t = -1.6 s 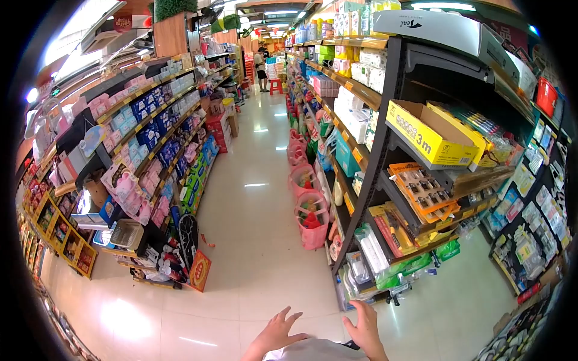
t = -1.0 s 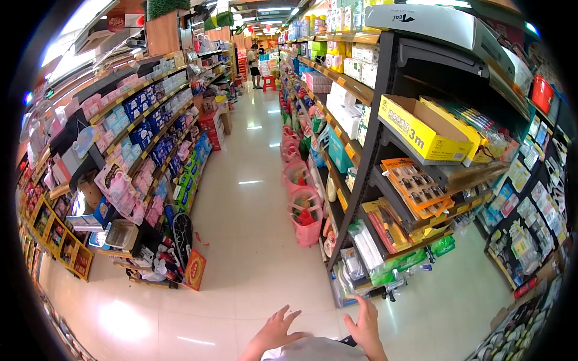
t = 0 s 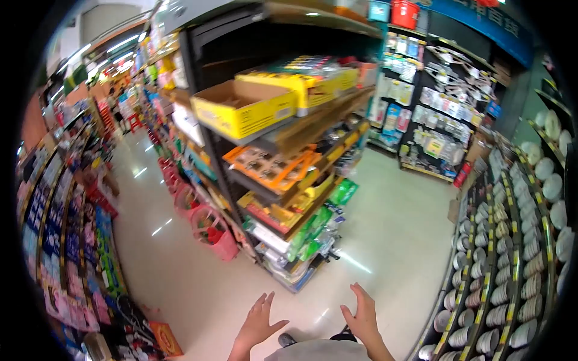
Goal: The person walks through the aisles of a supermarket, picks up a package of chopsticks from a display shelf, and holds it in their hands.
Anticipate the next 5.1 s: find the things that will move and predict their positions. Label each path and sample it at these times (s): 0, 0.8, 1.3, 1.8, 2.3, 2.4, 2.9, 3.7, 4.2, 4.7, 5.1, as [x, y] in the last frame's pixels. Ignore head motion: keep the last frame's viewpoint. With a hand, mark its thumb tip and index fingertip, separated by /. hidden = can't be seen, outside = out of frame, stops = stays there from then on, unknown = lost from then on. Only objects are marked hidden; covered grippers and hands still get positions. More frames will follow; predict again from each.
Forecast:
left hand: [289, 324]/[271, 295] [445, 287]/[445, 262] [443, 226]/[441, 210] [425, 171]/[425, 163] [418, 132]/[416, 131] [417, 129]/[415, 128] [400, 118]/[396, 117] [355, 95]/[351, 95] [344, 87]/[341, 88] [321, 78]/[318, 79] [307, 80]/[305, 81]
right hand: [342, 308]/[353, 288] [472, 289]/[480, 282] [479, 223]/[482, 220] [451, 185]/[453, 183] [444, 147]/[445, 143] [442, 142]/[444, 138] [423, 127]/[423, 123] [373, 101]/[372, 97] [356, 86]/[354, 83] [333, 78]/[332, 75] [319, 78]/[317, 76]

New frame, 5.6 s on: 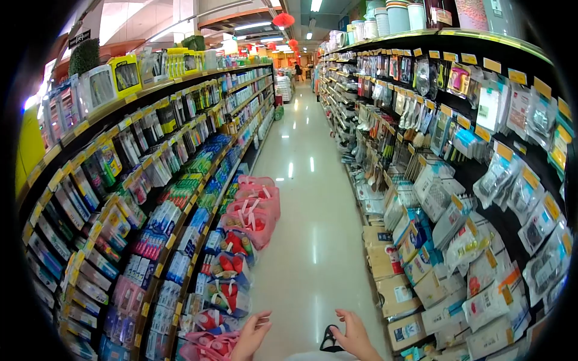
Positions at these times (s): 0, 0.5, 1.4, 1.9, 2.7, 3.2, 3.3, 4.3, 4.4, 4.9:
left hand: [270, 324]/[269, 313] [319, 252]/[318, 246] [284, 169]/[283, 166] [301, 137]/[300, 136] [315, 120]/[315, 120] [312, 115]/[312, 115] [314, 114]/[314, 114] [350, 104]/[351, 104] stops
right hand: [332, 328]/[339, 311] [361, 242]/[365, 228] [325, 167]/[330, 160] [334, 135]/[338, 129] [342, 123]/[347, 120] [348, 118]/[352, 116] [348, 115]/[352, 113] [366, 106]/[370, 105] stops

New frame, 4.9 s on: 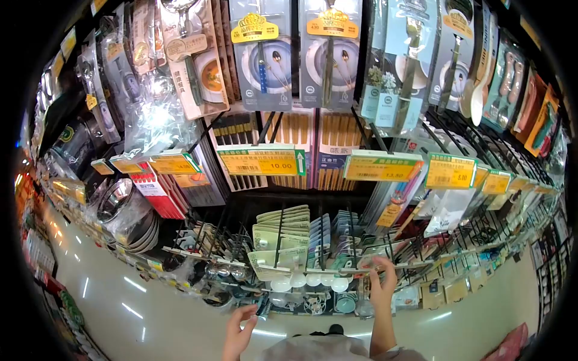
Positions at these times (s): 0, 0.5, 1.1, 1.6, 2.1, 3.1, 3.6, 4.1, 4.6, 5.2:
pack of multicolored metal chopsticks: [397, 197] [397, 197] [398, 206] [409, 235] [410, 256] [518, 332] [525, 328] [546, 289] hidden hidden
left hand: [257, 318]/[255, 308] [333, 290]/[335, 264] [381, 255]/[377, 238] [384, 283]/[381, 270] [385, 307]/[382, 296] [488, 356]/[493, 347] [497, 346]/[495, 347] [528, 305]/[525, 307] [542, 291]/[541, 291] unknown
right hand: [371, 271]/[376, 260] [378, 280]/[393, 257] [382, 257]/[381, 249] [389, 282]/[390, 272] [388, 308]/[388, 301] [486, 360]/[492, 352] [502, 348]/[503, 344] [529, 303]/[529, 302] [542, 291]/[540, 290] unknown

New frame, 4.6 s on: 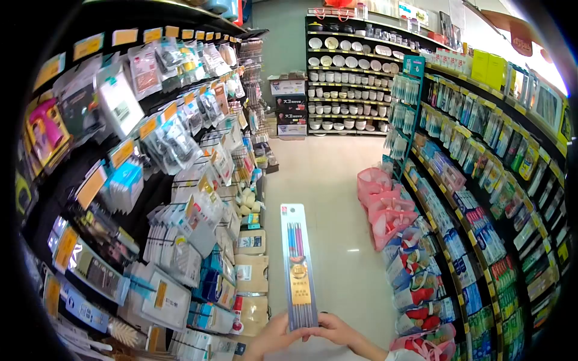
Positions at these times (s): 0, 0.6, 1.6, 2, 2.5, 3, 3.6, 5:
pack of multicolored metal chopsticks: [298, 267] [383, 186] [343, 134] [332, 113] [333, 109] [329, 93] [304, 91] [300, 79]
left hand: [307, 329]/[307, 321] [373, 236]/[369, 243] [334, 152]/[335, 155] [334, 127]/[334, 129] [343, 119]/[343, 119] [325, 104]/[326, 103] [308, 96]/[309, 97] [301, 84]/[301, 85]
right hand: [308, 329]/[300, 327] [371, 239]/[364, 237] [341, 158]/[337, 159] [339, 129]/[338, 132] [347, 123]/[346, 125] [330, 104]/[330, 106] [311, 98]/[311, 100] [302, 82]/[301, 84]

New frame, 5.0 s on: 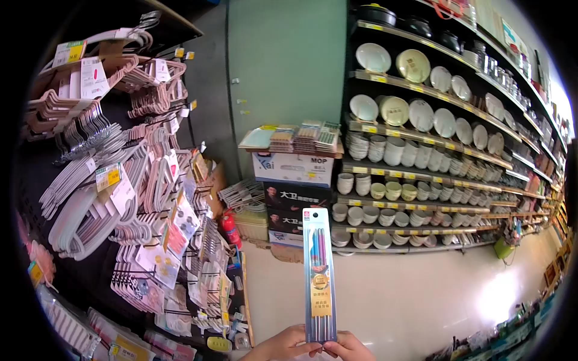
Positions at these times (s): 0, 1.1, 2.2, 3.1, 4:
pack of multicolored metal chopsticks: [319, 275] [252, 177] [257, 148] [260, 139] [262, 144]
left hand: [317, 348]/[317, 351] [262, 213]/[265, 212] [253, 160]/[254, 164] [254, 151]/[255, 154] [254, 159]/[255, 163]
right hand: [326, 342]/[317, 351] [270, 203]/[266, 205] [256, 161]/[255, 166] [262, 156]/[261, 158] [256, 155]/[255, 158]

